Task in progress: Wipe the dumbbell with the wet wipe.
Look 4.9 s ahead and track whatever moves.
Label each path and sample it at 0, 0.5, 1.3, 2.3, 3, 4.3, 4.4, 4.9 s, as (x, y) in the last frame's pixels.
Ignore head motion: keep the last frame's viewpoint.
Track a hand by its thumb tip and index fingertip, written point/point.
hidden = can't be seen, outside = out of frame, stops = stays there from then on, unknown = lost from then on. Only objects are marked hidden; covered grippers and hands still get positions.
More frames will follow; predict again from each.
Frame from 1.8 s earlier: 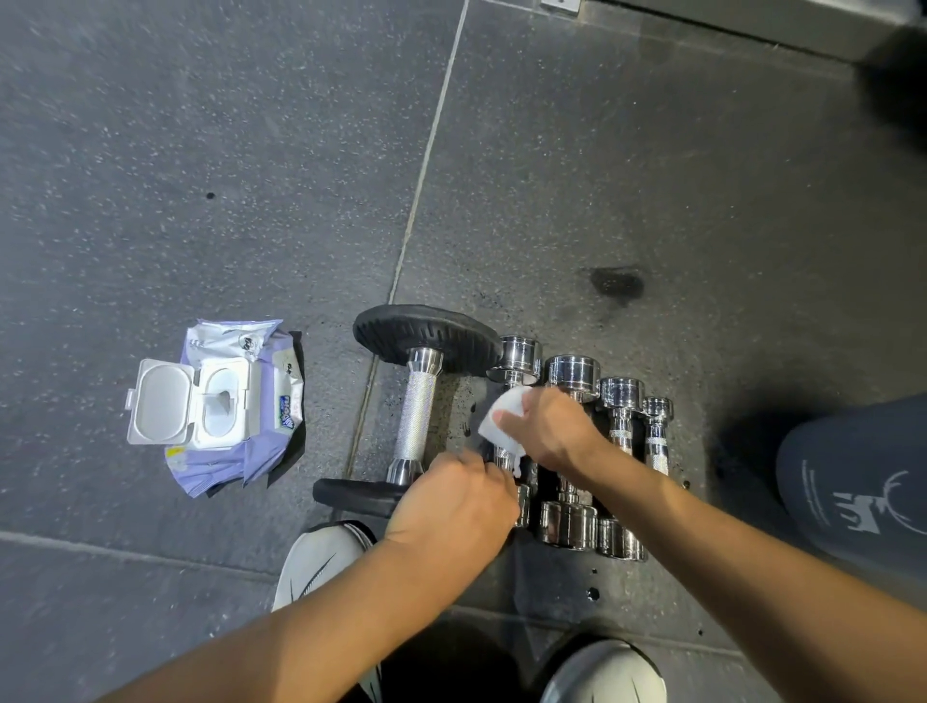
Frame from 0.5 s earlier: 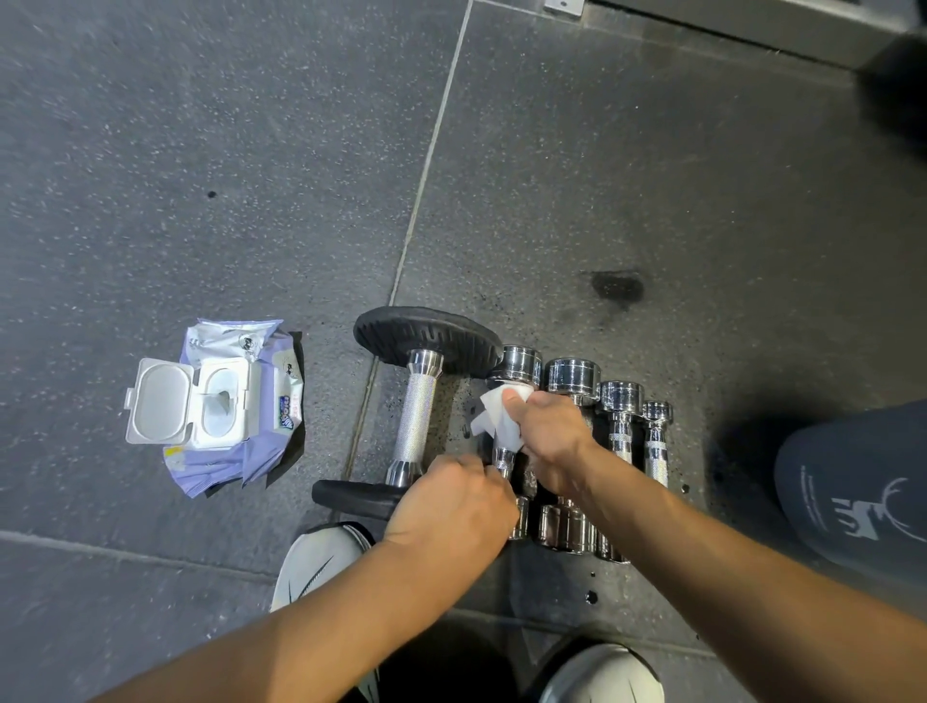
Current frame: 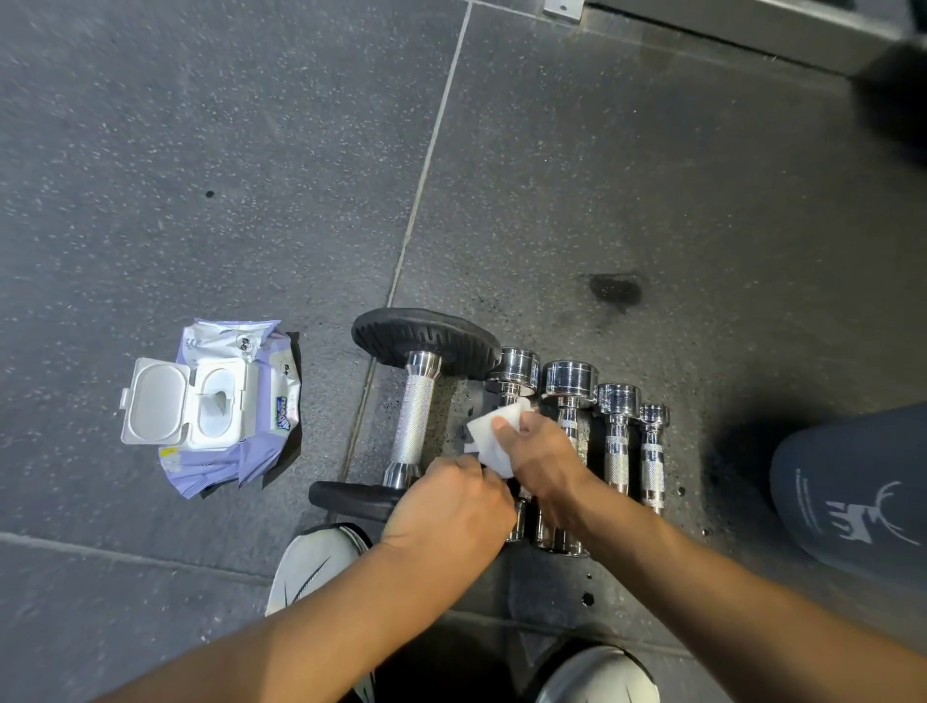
white wet wipe: (494, 436) (490, 442) (490, 425) (513, 460) (474, 459) (500, 460) (492, 438) (501, 450)
right hand: (498, 415)/(495, 428) (492, 427)/(492, 433) (502, 403)/(486, 414) (508, 493)/(514, 475) (513, 484)/(500, 508) (525, 464)/(481, 440) (536, 442)/(487, 410) (532, 449)/(485, 428)

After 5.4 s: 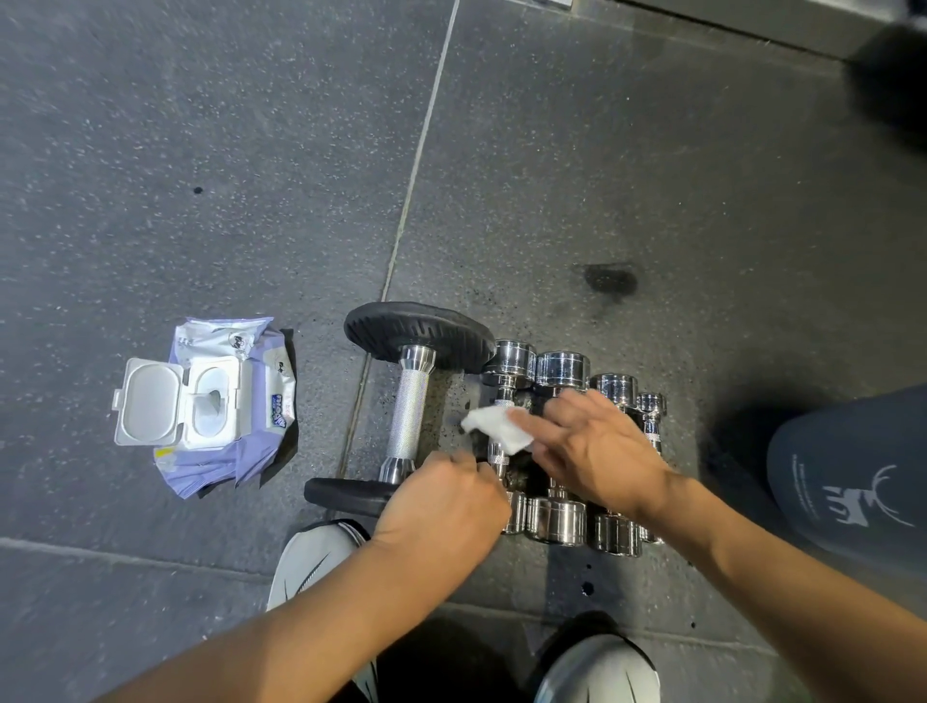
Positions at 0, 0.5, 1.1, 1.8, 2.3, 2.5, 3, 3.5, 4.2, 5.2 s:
right hand: (531, 440)/(515, 413) (505, 471)/(485, 452) (516, 458)/(490, 436) (522, 430)/(483, 421) (517, 457)/(480, 460) (526, 435)/(485, 434) (511, 440)/(482, 440) (514, 430)/(487, 402) (531, 435)/(496, 396) (528, 427)/(484, 398)

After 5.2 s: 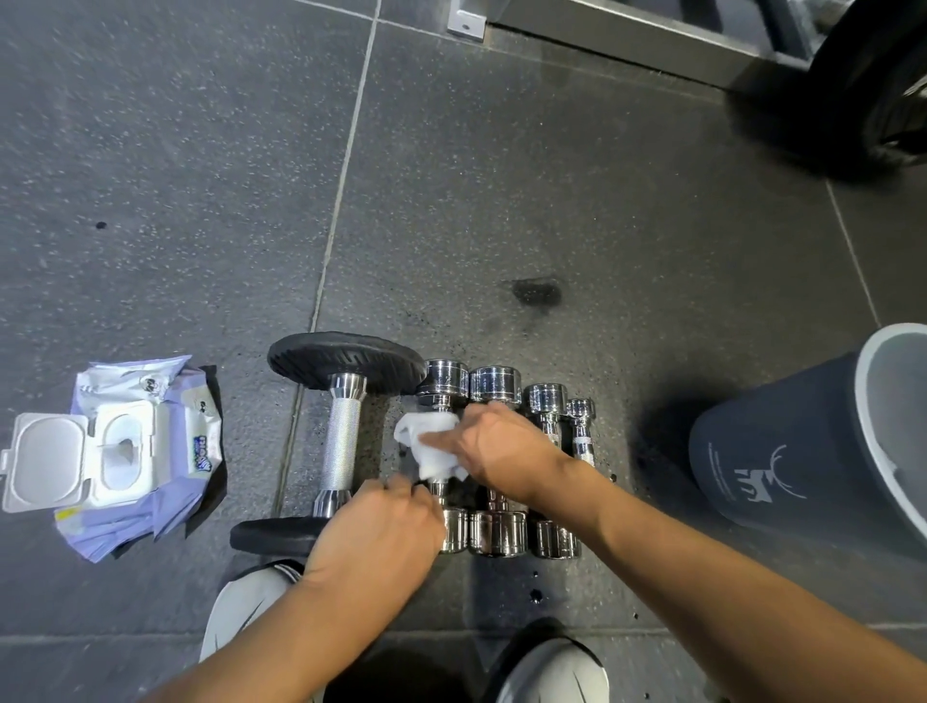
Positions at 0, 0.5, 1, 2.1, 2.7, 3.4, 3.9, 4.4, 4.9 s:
white wet wipe: (430, 442) (434, 441) (429, 456) (434, 430) (438, 442) (490, 397) (488, 416) (487, 497) (497, 496)
right hand: (464, 443)/(420, 419) (465, 436)/(421, 410) (457, 449)/(419, 437) (465, 435)/(422, 408) (456, 444)/(442, 438) (504, 403)/(501, 404) (505, 418)/(486, 415) (507, 513)/(497, 512) (508, 517)/(511, 520)

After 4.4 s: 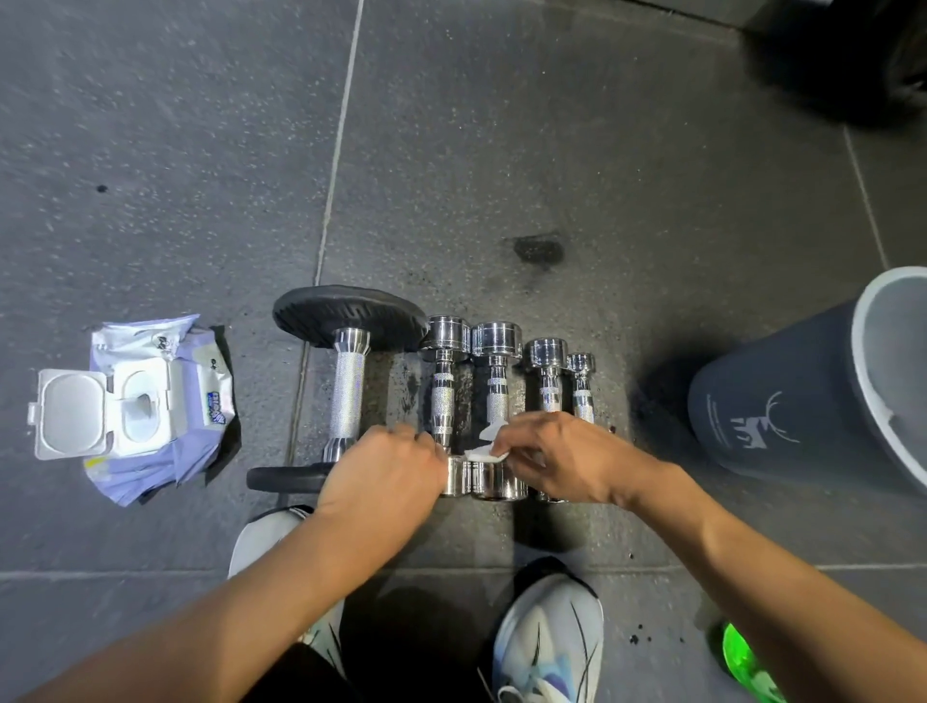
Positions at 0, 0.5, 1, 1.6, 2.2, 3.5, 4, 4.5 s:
white wet wipe: (490, 444) (499, 443) (496, 426) (488, 387) (485, 371) (515, 380) (504, 386) (500, 409)
right hand: (508, 458)/(499, 457) (509, 462)/(512, 465) (505, 420)/(500, 432) (497, 398)/(480, 389) (496, 374)/(482, 370) (512, 373)/(519, 380) (521, 365)/(514, 392) (540, 395)/(529, 405)

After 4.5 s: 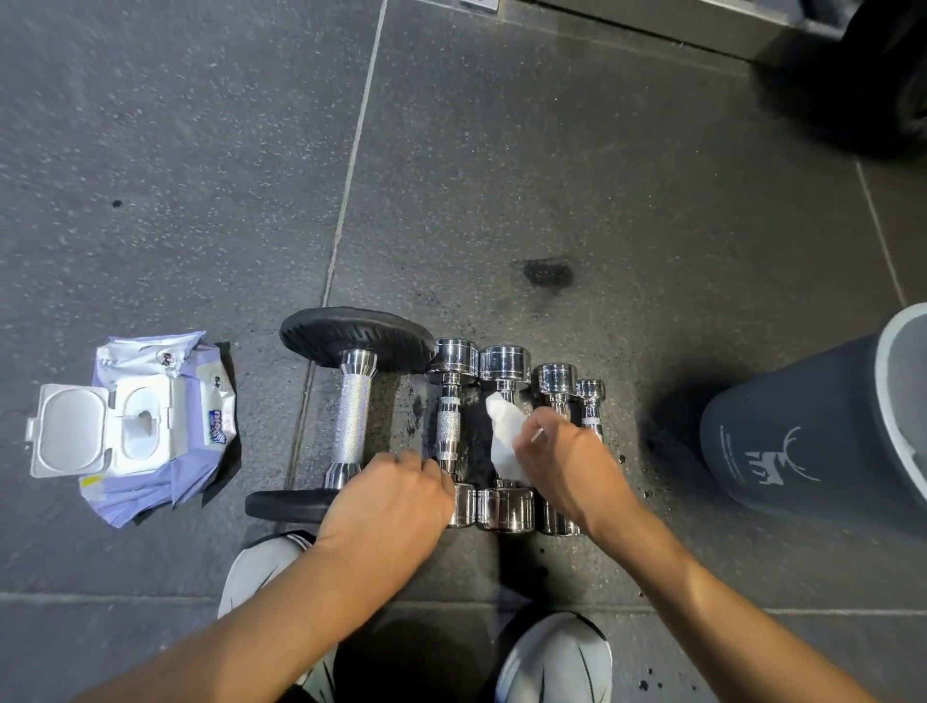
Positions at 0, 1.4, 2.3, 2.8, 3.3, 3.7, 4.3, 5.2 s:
right hand: (548, 423)/(537, 433) (532, 418)/(553, 415) (492, 422)/(519, 408) (490, 386)/(486, 413) (486, 416)/(485, 431) (482, 420)/(482, 439) (507, 434)/(495, 427) (498, 408)/(492, 426)

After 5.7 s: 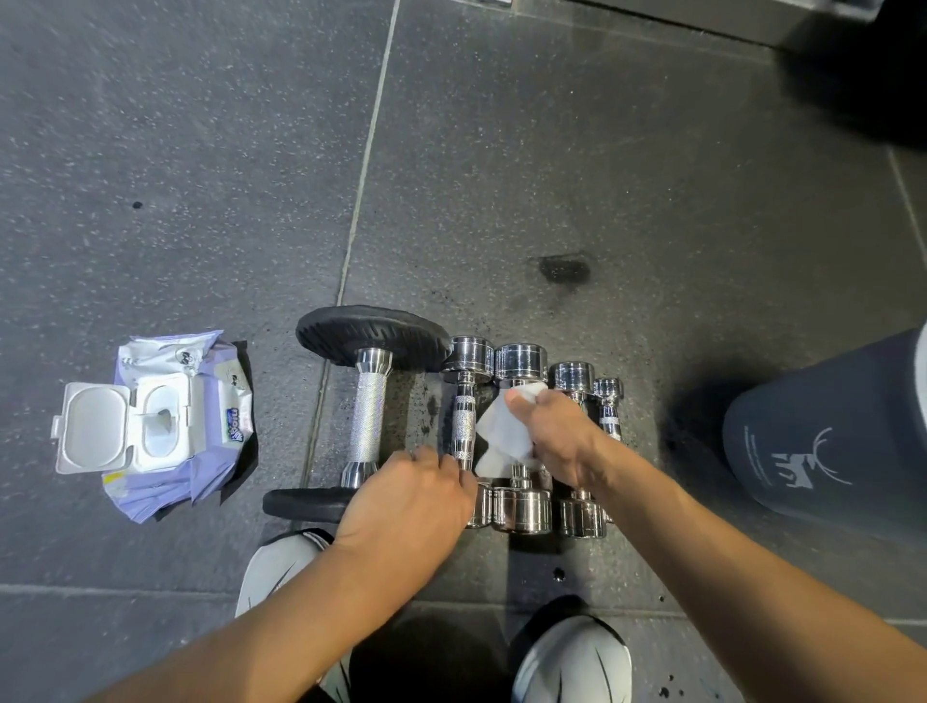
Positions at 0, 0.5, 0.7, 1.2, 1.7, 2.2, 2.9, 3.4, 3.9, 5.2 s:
white wet wipe: (508, 431) (508, 438) (506, 431) (526, 455) (518, 442) (517, 444) (510, 444) (505, 444) (503, 442) (503, 421)
left hand: (446, 494)/(449, 465) (443, 495)/(445, 468) (445, 496)/(443, 472) (468, 522)/(452, 484) (475, 535)/(457, 501) (444, 520)/(431, 501) (471, 460)/(453, 449) (476, 507)/(448, 458) (466, 525)/(444, 450) (469, 521)/(446, 454)
right hand: (508, 393)/(506, 409) (506, 414)/(509, 416) (510, 404)/(514, 412) (547, 467)/(541, 461) (539, 453)/(536, 427) (542, 459)/(521, 437) (511, 429)/(535, 433) (501, 451)/(507, 449) (497, 440)/(498, 440) (493, 398)/(503, 407)

